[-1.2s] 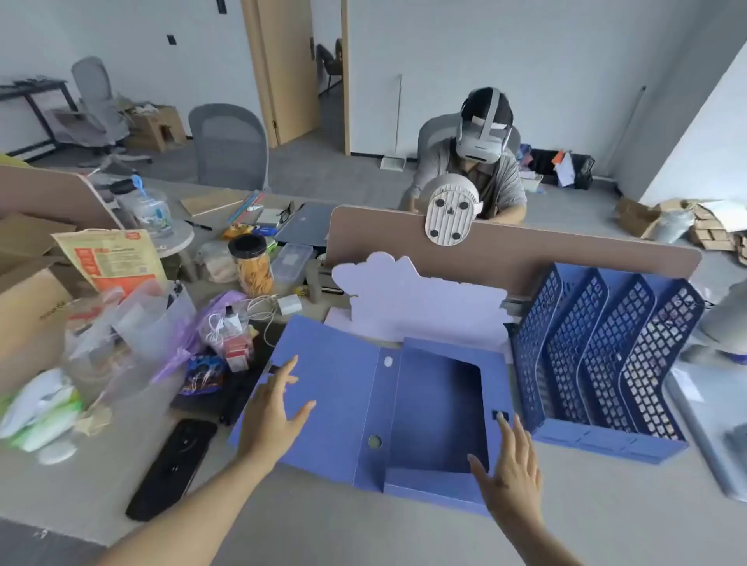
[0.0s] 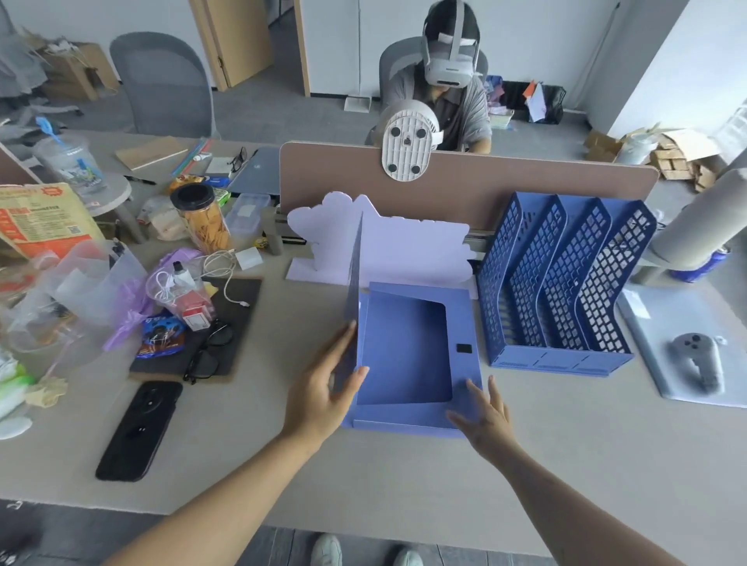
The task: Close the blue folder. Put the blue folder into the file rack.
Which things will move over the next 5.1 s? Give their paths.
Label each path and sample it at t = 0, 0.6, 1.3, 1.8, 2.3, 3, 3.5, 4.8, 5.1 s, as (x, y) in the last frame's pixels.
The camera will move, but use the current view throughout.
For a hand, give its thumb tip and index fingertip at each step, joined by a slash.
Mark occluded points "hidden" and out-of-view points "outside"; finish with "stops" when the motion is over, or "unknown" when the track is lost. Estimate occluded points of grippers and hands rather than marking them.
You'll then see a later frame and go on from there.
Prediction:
blue box folder: (409, 356) (416, 347) (418, 356) (419, 360) (417, 357) (406, 362) (437, 279) (625, 252) (613, 239)
left hand: (362, 365)/(352, 325) (401, 349)/(343, 324) (398, 366)/(356, 336) (400, 371)/(360, 339) (407, 375)/(377, 317) (399, 382)/(365, 319) (417, 312)/(381, 234) (614, 261)/(593, 197) (593, 251)/(584, 189)
right hand: (447, 414)/(467, 380) (465, 361)/(462, 353) (474, 402)/(467, 380) (474, 420)/(466, 392) (459, 396)/(470, 349) (462, 406)/(469, 357) (493, 311)/(530, 268) (620, 295)/(710, 230) (596, 281)/(683, 229)

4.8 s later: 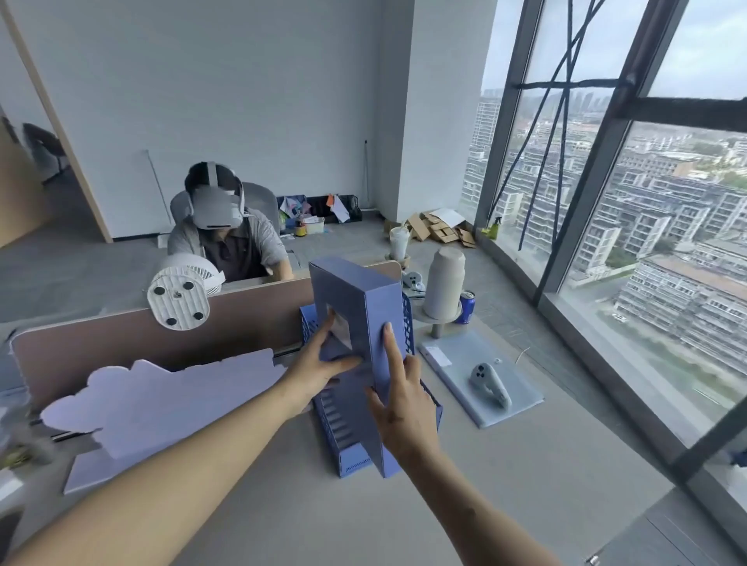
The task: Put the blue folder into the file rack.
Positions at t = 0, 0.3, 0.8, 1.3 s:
blue box folder: (361, 350) (357, 338) (342, 335) (340, 338)
left hand: (362, 356)/(335, 308) (353, 349)/(332, 301) (344, 371)/(316, 301) (344, 387)/(318, 316)
right hand: (370, 386)/(388, 326) (359, 376)/(383, 324) (339, 383)/(364, 334) (337, 401)/(355, 356)

